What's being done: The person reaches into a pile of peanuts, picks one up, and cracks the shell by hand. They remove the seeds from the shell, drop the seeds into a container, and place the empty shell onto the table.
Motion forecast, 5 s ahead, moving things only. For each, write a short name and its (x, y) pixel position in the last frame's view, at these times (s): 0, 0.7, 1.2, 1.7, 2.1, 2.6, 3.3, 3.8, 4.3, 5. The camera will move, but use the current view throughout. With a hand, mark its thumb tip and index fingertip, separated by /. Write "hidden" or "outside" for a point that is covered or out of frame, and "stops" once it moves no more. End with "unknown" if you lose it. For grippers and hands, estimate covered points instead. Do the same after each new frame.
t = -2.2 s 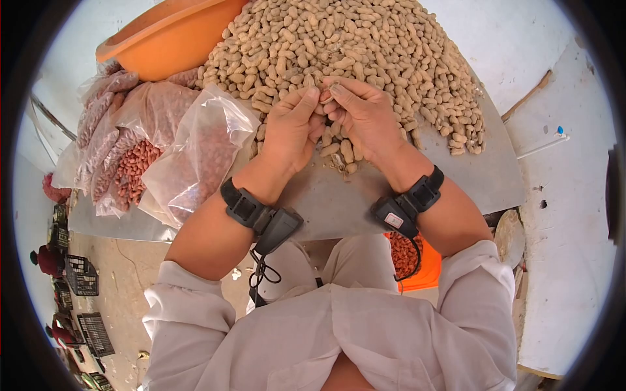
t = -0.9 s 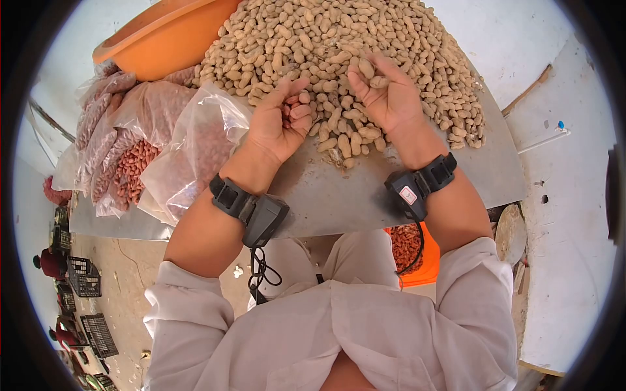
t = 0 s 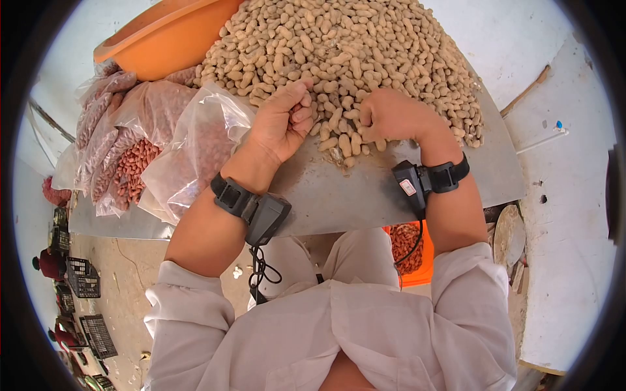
handful of red peanut kernels: (296, 109) hidden hidden hidden hidden hidden (308, 113) (314, 119) (293, 100) hidden
tan peanut pod: hidden (332, 87) (337, 85) (330, 93) (326, 91) (324, 88) (319, 92) (325, 87) (422, 157) hidden
left hand: (301, 85)/(311, 82) (324, 92)/(332, 109) (319, 89)/(334, 92) (333, 97)/(339, 92) (320, 88)/(330, 92) (311, 85)/(323, 96) (307, 94)/(314, 102) (320, 96)/(330, 98) (294, 81)/(301, 85) (310, 92)/(317, 88)
right hand: (371, 138)/(373, 127) (341, 87)/(334, 75) (339, 83)/(335, 81) (333, 94)/(333, 95) (332, 101)/(321, 87) (330, 89)/(319, 80) (327, 99)/(322, 88) (332, 90)/(328, 84) (428, 167)/(418, 155) (462, 237)/(466, 237)

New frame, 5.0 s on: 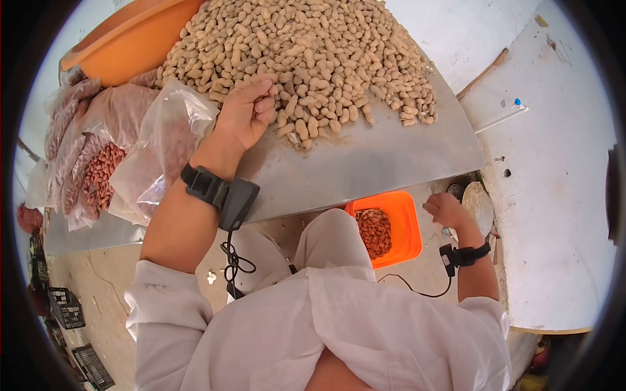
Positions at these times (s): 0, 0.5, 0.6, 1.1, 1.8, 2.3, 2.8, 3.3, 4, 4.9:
tan peanut pod: hidden hidden hidden (331, 53) (282, 71) (277, 82) (275, 76) (268, 84) (270, 88) (285, 75)
left hand: (267, 81)/(273, 77) (270, 84)/(277, 78) (271, 85)/(279, 78) (269, 80)/(275, 77) (268, 74)/(275, 68) (281, 86)/(284, 90) (265, 75)/(270, 80) (260, 80)/(268, 84) (257, 78)/(263, 88) (258, 75)/(277, 80)
right hand: (426, 208)/(430, 208) (364, 123)/(359, 104) (351, 119)/(345, 99) (332, 61)/(319, 52) (284, 74)/(277, 68) (279, 78)/(278, 79) (287, 64)/(275, 64) (275, 88)/(262, 77) (276, 94)/(264, 83) (294, 61)/(284, 64)

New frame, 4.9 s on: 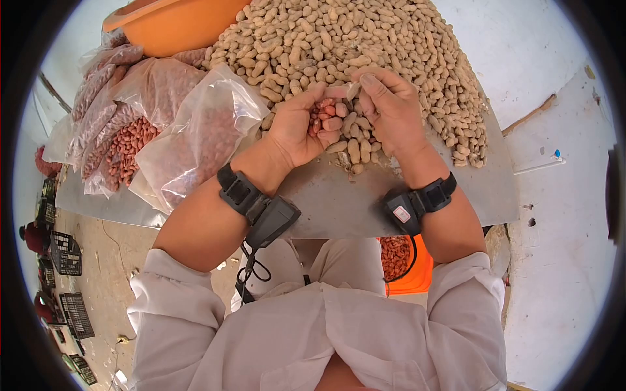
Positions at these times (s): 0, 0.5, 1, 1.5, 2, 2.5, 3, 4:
handful of red peanut kernels: (323, 113) (297, 91) (289, 88) (298, 89) (321, 101) (323, 95) hidden hidden
left hand: (320, 83)/(341, 93) (289, 65)/(308, 72) (273, 58)/(300, 74) (288, 61)/(310, 78) (313, 70)/(340, 91) (313, 68)/(331, 89) (332, 83)/(340, 96) (331, 87)/(343, 91)
right hand: (365, 77)/(352, 77) (346, 94)/(350, 93) (333, 110)/(335, 107) (442, 204)/(446, 198) (442, 267)/(443, 257) (332, 100)/(330, 88) (355, 90)/(352, 82) (353, 89)/(349, 84)

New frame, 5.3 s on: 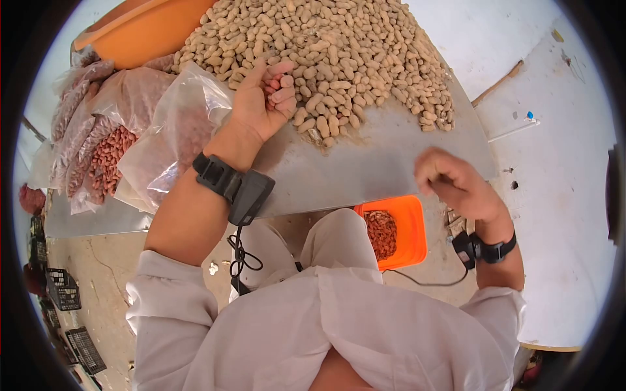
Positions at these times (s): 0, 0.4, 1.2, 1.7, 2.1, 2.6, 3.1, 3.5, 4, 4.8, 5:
handful of red peanut kernels: (271, 91) (273, 89) (288, 93) hidden hidden hidden hidden (284, 87) (286, 92) hidden hidden
tan peanut pod: hidden (316, 44) (304, 68) (307, 59) (303, 69) (302, 68) (299, 66) (295, 69) (306, 63) hidden hidden
left hand: (263, 59)/(288, 64) (254, 55)/(289, 62) (289, 66)/(300, 74) (299, 69)/(304, 60) (307, 75)/(310, 69) (301, 69)/(308, 68) (285, 62)/(293, 71) (278, 67)/(289, 75) (286, 69)/(300, 72) (297, 66)/(308, 67) (354, 72)/(362, 80)
right hand: (433, 183)/(420, 180) (314, 51)/(309, 41) (309, 67)/(301, 63) (308, 62)/(302, 59) (306, 70)/(301, 66) (303, 76)/(295, 66) (302, 70)/(293, 60) (307, 75)/(296, 59) (316, 63)/(306, 50) (449, 227)/(442, 220) (448, 180)/(424, 167)

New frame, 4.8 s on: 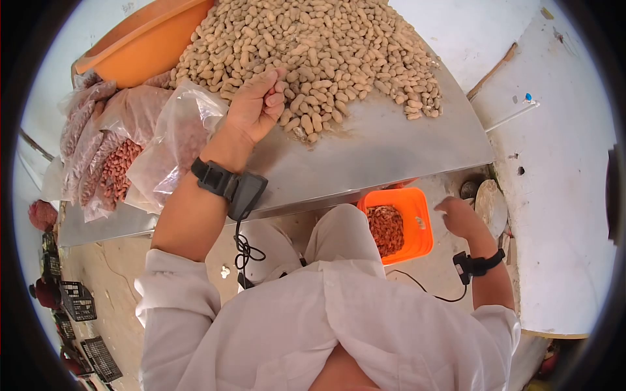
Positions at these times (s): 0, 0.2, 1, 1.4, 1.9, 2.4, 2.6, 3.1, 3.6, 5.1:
handful of red peanut kernels: hidden hidden hidden (291, 103) (239, 60) hidden hidden hidden hidden hidden
left hand: (273, 72)/(284, 72) (315, 71)/(325, 76) (306, 83)/(314, 77) (230, 57)/(246, 43) (244, 177)/(247, 170) (237, 176)/(239, 170) (238, 176)/(240, 170) (238, 164)/(242, 154) (238, 39)/(245, 29) (289, 77)/(295, 79)
right hand: (445, 213)/(438, 206) (424, 160)/(399, 150) (313, 101)/(292, 94) (313, 83)/(284, 79) (235, 44)/(232, 49) (178, 66)/(174, 96) (165, 70)/(164, 98) (256, 46)/(255, 46) (303, 104)/(295, 98) (293, 69)/(287, 70)

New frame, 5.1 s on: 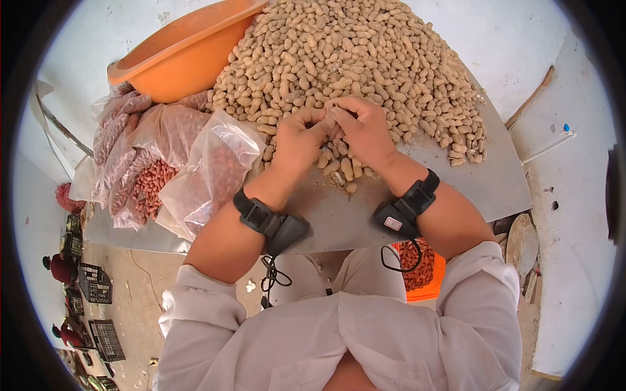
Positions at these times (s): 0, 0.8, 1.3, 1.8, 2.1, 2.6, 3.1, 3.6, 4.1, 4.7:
tan peanut pod: (330, 110) (325, 110) (320, 116) (347, 106) hidden hidden hidden hidden hidden hidden
tan peanut pod: hidden hidden hidden hidden hidden (316, 152) (329, 108) (324, 115) (329, 107) (323, 111)
left hand: (330, 119)/(336, 121) (316, 109)/(326, 111) (313, 111)/(321, 115) (316, 107)/(325, 106) (295, 99)/(303, 97) (302, 103)/(310, 100) (323, 113)/(330, 108) (324, 112)/(326, 115) (322, 112)/(327, 109) (312, 110)/(319, 119)
right hand: (334, 111)/(328, 110) (335, 104)/(326, 107) (331, 114)/(324, 104) (352, 92)/(342, 93) (329, 149)/(321, 145) (322, 154)/(316, 147) (337, 105)/(328, 100) (328, 118)/(328, 121) (336, 107)/(329, 118) (329, 117)/(327, 107)

